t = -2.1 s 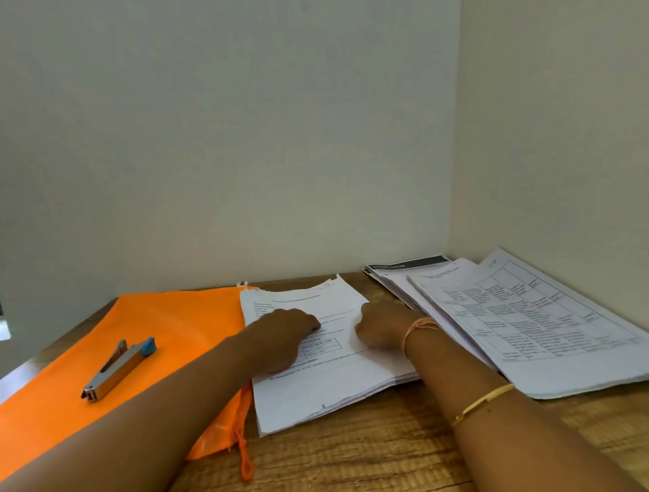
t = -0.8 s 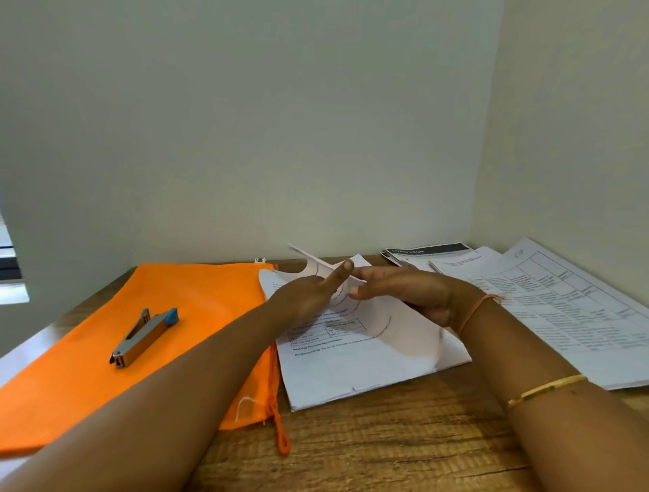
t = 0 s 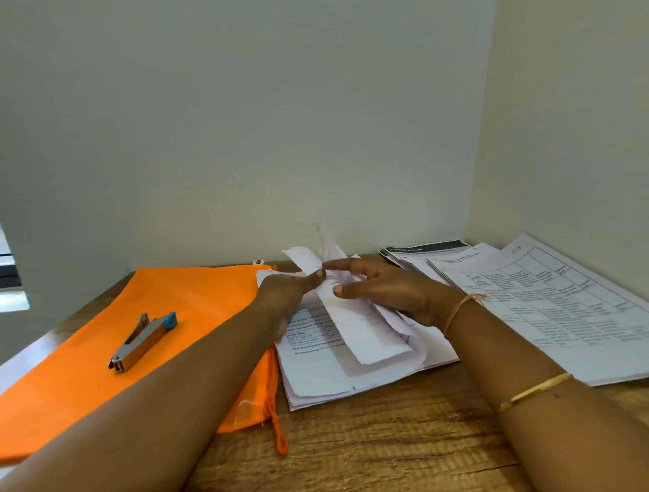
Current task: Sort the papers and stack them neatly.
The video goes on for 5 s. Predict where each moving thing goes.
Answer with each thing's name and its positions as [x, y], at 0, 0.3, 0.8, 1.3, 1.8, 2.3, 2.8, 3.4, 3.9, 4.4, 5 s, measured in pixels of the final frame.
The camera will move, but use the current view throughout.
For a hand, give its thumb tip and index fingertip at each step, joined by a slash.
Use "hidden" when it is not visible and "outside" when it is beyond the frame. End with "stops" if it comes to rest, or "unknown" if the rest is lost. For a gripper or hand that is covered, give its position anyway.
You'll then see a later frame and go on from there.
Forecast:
left hand: [328, 269]/[321, 279] [316, 280]/[310, 283] [317, 291]/[306, 264] [319, 307]/[329, 292] [323, 306]/[328, 289] [323, 309]/[331, 291] [325, 307]/[342, 281] [323, 306]/[341, 290] [344, 301]/[335, 257] [344, 304]/[337, 264] [324, 285]/[313, 291]
right hand: [332, 291]/[319, 267] [396, 287]/[391, 290] [338, 298]/[334, 288] [356, 293]/[357, 271] [384, 264]/[382, 271] [372, 288]/[365, 257] [365, 303]/[364, 280] [378, 281]/[375, 270] [363, 296]/[360, 278] [360, 290]/[353, 279] [351, 271]/[342, 263]

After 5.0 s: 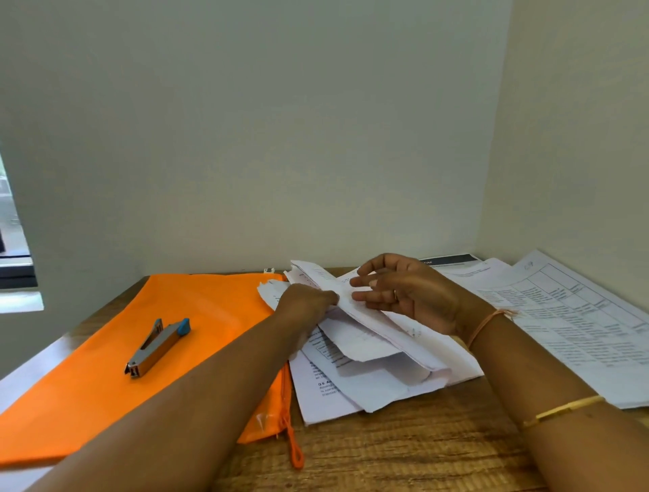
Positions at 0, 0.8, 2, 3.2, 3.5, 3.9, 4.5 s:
left hand: [336, 296]/[325, 301] [320, 302]/[313, 278] [344, 303]/[334, 302] [346, 313]/[363, 297] [339, 315]/[354, 301] [334, 288]/[340, 300] [333, 292]/[325, 312]
right hand: [365, 283]/[356, 274] [406, 303]/[414, 302] [367, 288]/[347, 281] [399, 300]/[391, 292] [394, 287]/[387, 295] [373, 301]/[358, 303] [398, 283]/[393, 290]

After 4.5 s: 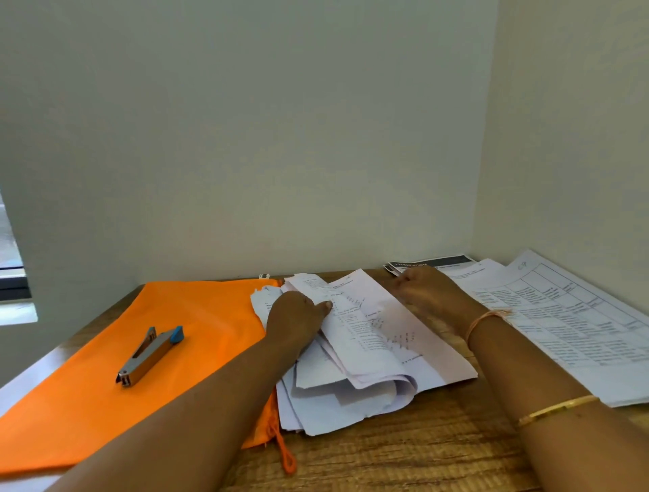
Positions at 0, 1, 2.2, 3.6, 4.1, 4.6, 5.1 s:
left hand: [328, 297]/[320, 318] [348, 287]/[346, 298] [334, 311]/[313, 285] [351, 313]/[332, 325] [327, 322]/[348, 304] [316, 282]/[304, 241] [378, 342]/[384, 330]
right hand: [392, 287]/[388, 294] [367, 292]/[352, 283] [401, 293]/[401, 300] [399, 276]/[400, 289] [364, 294]/[350, 299] [364, 280]/[358, 283] [386, 282]/[379, 291]

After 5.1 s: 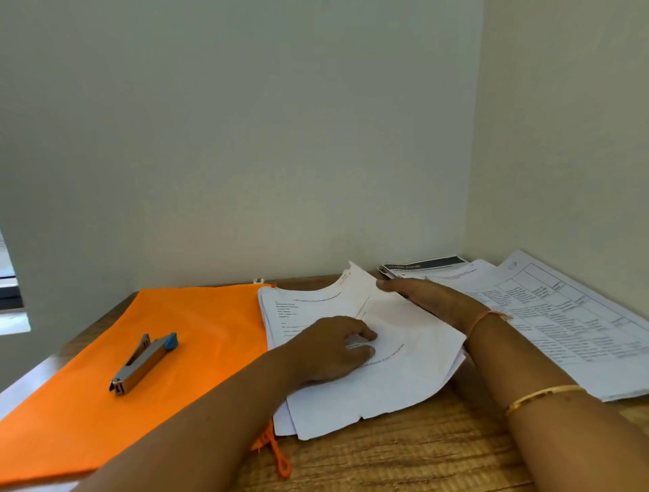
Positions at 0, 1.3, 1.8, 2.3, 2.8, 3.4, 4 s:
stack of printed white forms: [360, 350] [354, 233] [340, 243] [321, 239] [345, 255] stops
left hand: [371, 344]/[377, 332] [307, 248]/[302, 241] [312, 263]/[313, 260] [306, 271]/[305, 259] [271, 279]/[263, 273] [306, 316]/[300, 290] [283, 296]/[287, 290]
right hand: [378, 284]/[371, 293] [402, 245]/[405, 239] [398, 254]/[407, 248] [371, 282]/[367, 273] [428, 254]/[416, 251] [419, 280]/[411, 272] [427, 287]/[422, 277]

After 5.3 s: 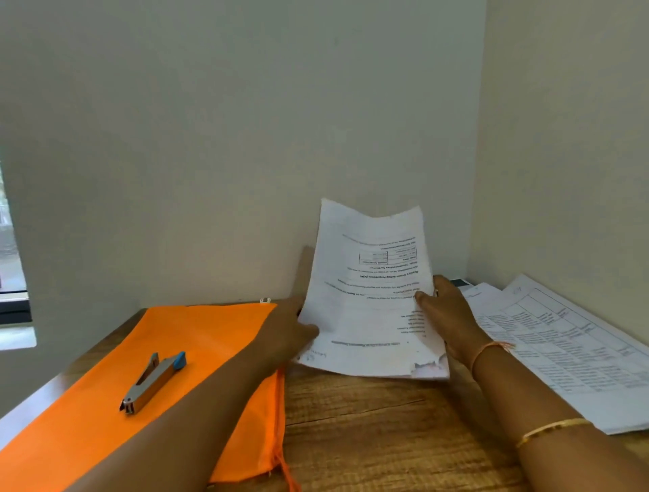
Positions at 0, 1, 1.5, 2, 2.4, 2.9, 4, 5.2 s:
stack of printed white forms: [370, 291] [358, 259] [330, 281] [332, 260] [357, 271] [360, 276] [347, 268] [364, 254]
left hand: [315, 324]/[320, 302] [307, 329]/[314, 300] [308, 300]/[307, 292] [303, 290]/[300, 275] [266, 299]/[257, 283] [306, 315]/[299, 288] [302, 291]/[300, 283] [311, 284]/[311, 269]
right hand: [417, 288]/[413, 280] [413, 300]/[406, 279] [398, 297]/[407, 289] [394, 296]/[382, 283] [443, 276]/[430, 268] [431, 294]/[419, 289] [370, 290]/[359, 301] [419, 270]/[415, 263]

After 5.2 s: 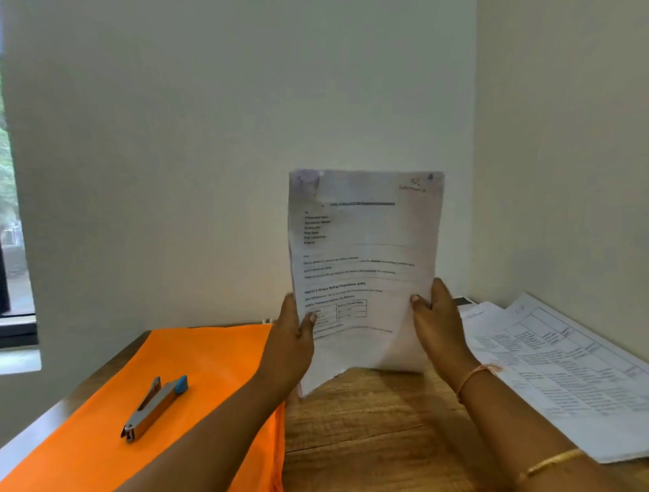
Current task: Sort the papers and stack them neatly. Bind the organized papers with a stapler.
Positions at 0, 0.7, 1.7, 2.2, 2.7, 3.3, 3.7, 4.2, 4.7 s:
stack of printed white forms: [363, 276] [339, 324] [364, 276] [344, 303] [324, 291] [179, 267] [171, 259] [226, 274] [284, 302]
silver stapler with blue tip: [154, 408] [154, 408] [154, 408] [154, 408] [154, 408] [154, 408] [147, 405] [245, 375] [335, 365]
left hand: [311, 306]/[311, 292] [314, 326]/[320, 317] [267, 320]/[260, 320] [265, 344]/[262, 327] [232, 318]/[236, 322] [117, 333]/[120, 321] [113, 327]/[119, 316] [176, 332]/[177, 321] [232, 350]/[237, 330]
right hand: [417, 291]/[413, 283] [407, 316]/[399, 307] [439, 304]/[429, 289] [432, 310]/[422, 307] [413, 310]/[405, 305] [289, 333]/[286, 343] [99, 422]/[142, 404] [232, 378]/[238, 344] [332, 353]/[314, 370]

